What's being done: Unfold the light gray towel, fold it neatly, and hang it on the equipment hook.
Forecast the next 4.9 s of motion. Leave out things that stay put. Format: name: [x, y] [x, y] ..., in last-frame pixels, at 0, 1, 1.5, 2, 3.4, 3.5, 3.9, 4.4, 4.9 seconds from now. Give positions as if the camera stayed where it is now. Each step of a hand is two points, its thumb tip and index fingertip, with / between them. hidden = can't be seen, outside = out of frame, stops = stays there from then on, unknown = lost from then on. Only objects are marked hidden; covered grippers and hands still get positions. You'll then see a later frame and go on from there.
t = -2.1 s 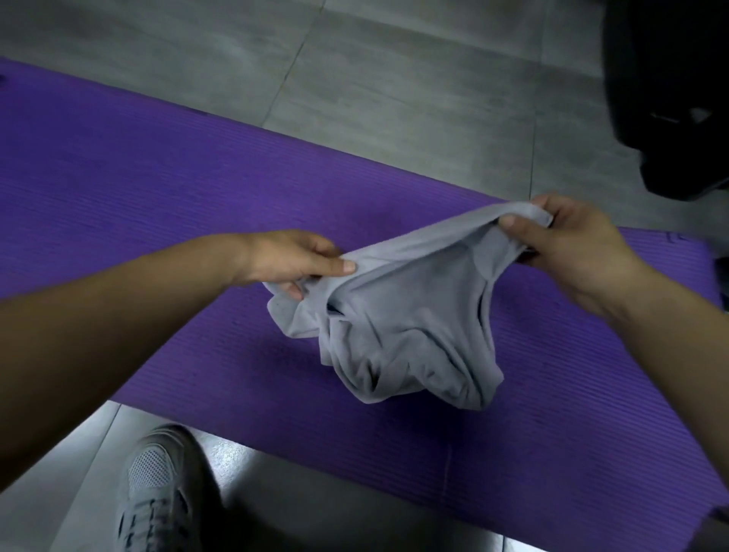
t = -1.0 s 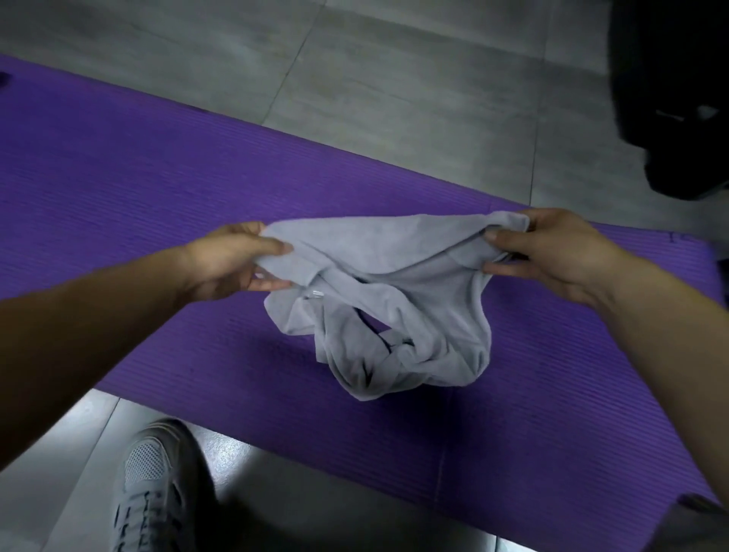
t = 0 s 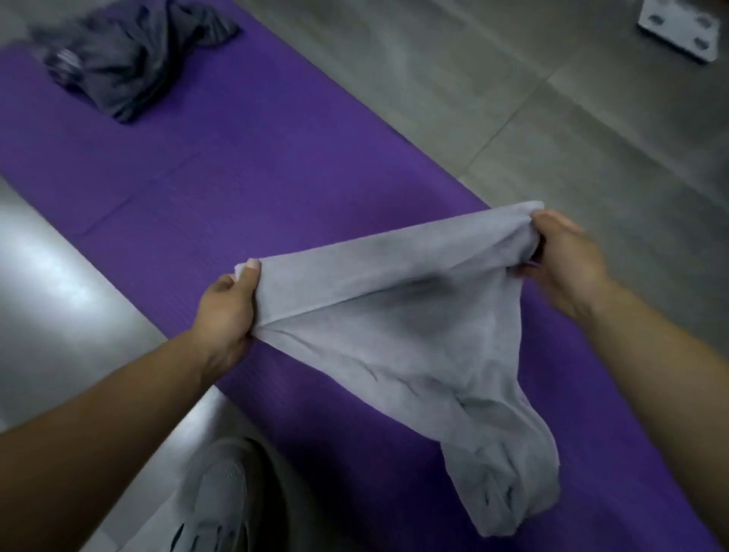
light gray towel: [427, 341] [392, 304] [371, 257] [397, 247] [515, 356] [509, 355] [537, 405] [612, 446] [538, 380]
left hand: [254, 259]/[269, 275] [380, 269]/[382, 271] [482, 316]/[482, 305] [490, 312]/[484, 309] [551, 290]/[517, 288] [535, 318]/[507, 306] [653, 438]/[639, 424] [677, 393]/[670, 391] [610, 507]/[600, 463]
right hand: [532, 214]/[515, 213] [452, 281]/[461, 293] [479, 325]/[483, 321] [490, 320]/[493, 323] [639, 428]/[649, 434] [634, 427]/[641, 430] [722, 479]/[688, 467] outside outside

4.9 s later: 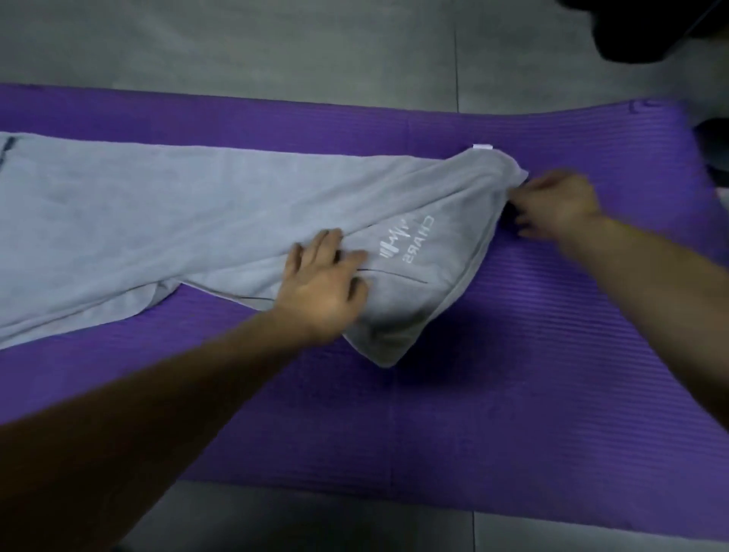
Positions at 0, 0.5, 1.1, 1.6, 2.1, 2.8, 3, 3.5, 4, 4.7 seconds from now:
light gray towel: [233, 222] [233, 230] [247, 269] [236, 278] [167, 266] [38, 282] [22, 273] outside [1, 258] [283, 273]
left hand: [363, 283]/[363, 252] [384, 317]/[374, 278] [373, 307]/[361, 273] [367, 312]/[349, 259] [11, 314]/[19, 306] outside outside outside outside [407, 423]/[400, 413]
right hand: [505, 190]/[514, 198] [431, 309]/[432, 321] [548, 353]/[554, 369] [435, 353]/[443, 308] [196, 308]/[211, 290] outside outside outside outside [421, 145]/[429, 125]

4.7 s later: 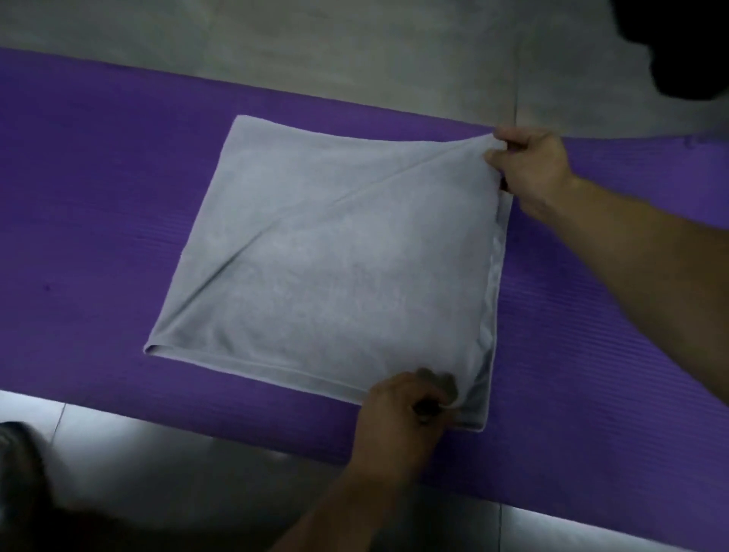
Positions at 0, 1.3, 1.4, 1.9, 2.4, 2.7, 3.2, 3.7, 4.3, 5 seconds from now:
light gray towel: [342, 262] [339, 292] [333, 286] [266, 264] [288, 257] [340, 269] [365, 261] [361, 255] [371, 266] [369, 281]
left hand: [456, 409]/[450, 400] [176, 334]/[164, 340] [168, 329]/[164, 338] [93, 324]/[96, 343] [161, 350]/[162, 355] [319, 376]/[314, 378] [424, 398]/[414, 387] [441, 380]/[421, 362] [413, 405]/[356, 332] [277, 347]/[271, 357]
right hand: [484, 156]/[492, 138] [247, 133]/[264, 119] [239, 133]/[258, 135] [166, 91]/[182, 103] [249, 87]/[251, 86] [368, 95]/[366, 91] [447, 147]/[447, 139] [430, 177]/[436, 155] [408, 229]/[409, 189] [329, 174]/[320, 159]

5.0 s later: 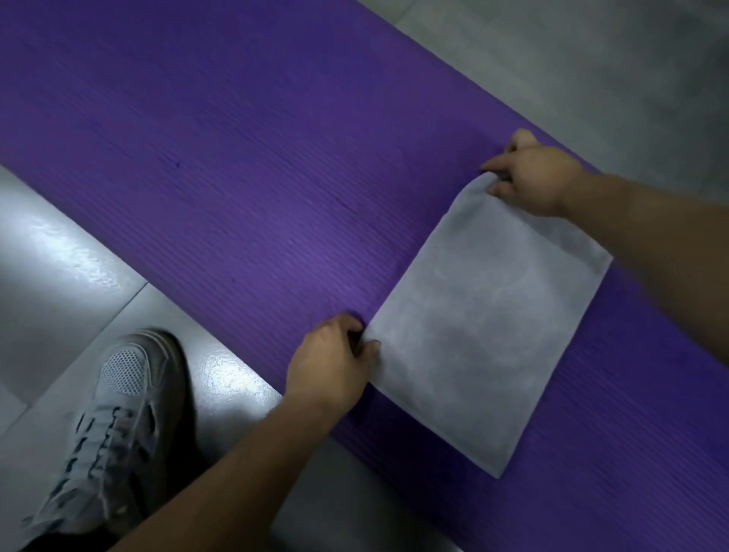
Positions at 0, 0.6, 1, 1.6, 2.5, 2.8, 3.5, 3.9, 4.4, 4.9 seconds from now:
light gray towel: [484, 313] [405, 236] [446, 250] [456, 244] [441, 247] [445, 247] [448, 253] [459, 256] [577, 232] [628, 263]
left hand: [376, 335]/[365, 340] [288, 241]/[284, 249] [408, 343]/[396, 342] [424, 335]/[410, 285] [428, 326]/[403, 275] [427, 329]/[399, 278] [445, 232]/[425, 228] [468, 232]/[463, 232] [600, 166]/[585, 174] [611, 267]/[621, 190]
right hand: [490, 189]/[485, 170] [429, 105]/[447, 108] [510, 147]/[520, 160] [495, 200]/[528, 165] [451, 204]/[461, 163] [465, 176]/[482, 143] [492, 255]/[509, 245] [503, 258]/[509, 246] [686, 207]/[700, 177] [690, 272]/outside

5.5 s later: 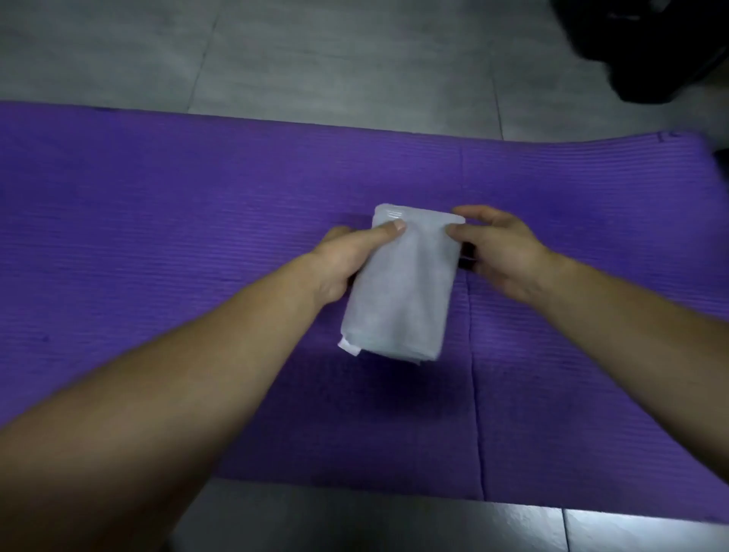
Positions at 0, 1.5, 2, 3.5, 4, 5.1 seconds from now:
left hand: [411, 228]/[392, 247] [327, 254]/[301, 224] unknown
right hand: [446, 229]/[448, 211] [436, 231]/[444, 193] unknown

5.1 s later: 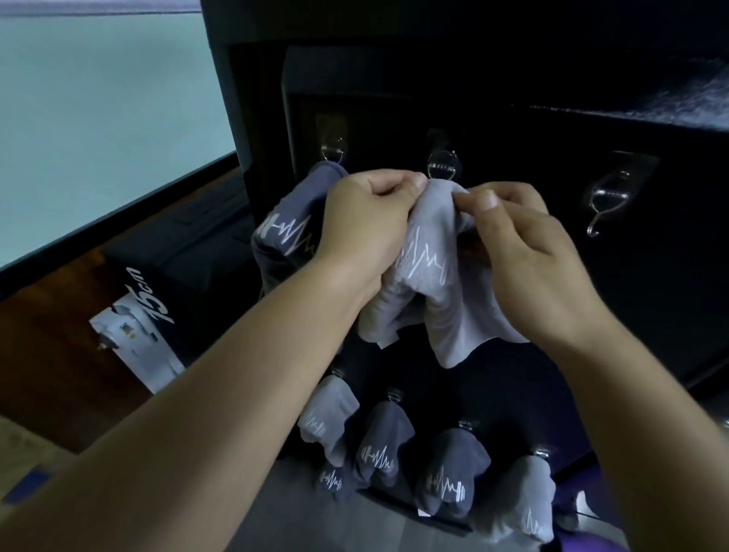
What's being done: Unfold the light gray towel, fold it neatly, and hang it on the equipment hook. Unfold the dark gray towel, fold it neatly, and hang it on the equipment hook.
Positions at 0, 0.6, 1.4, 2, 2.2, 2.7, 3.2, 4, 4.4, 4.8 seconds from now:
light gray towel: [435, 267] [438, 271] [429, 277] [427, 306] [427, 306] hidden hidden hidden hidden hidden
left hand: [415, 180]/[426, 185] [426, 224]/[412, 192] [416, 255]/[421, 244] [390, 458]/[376, 433] [437, 547]/[424, 512] outside unknown
right hand: [484, 195]/[442, 221] [458, 248]/[446, 200] [459, 305]/[453, 249] [477, 527]/[488, 486] outside outside unknown

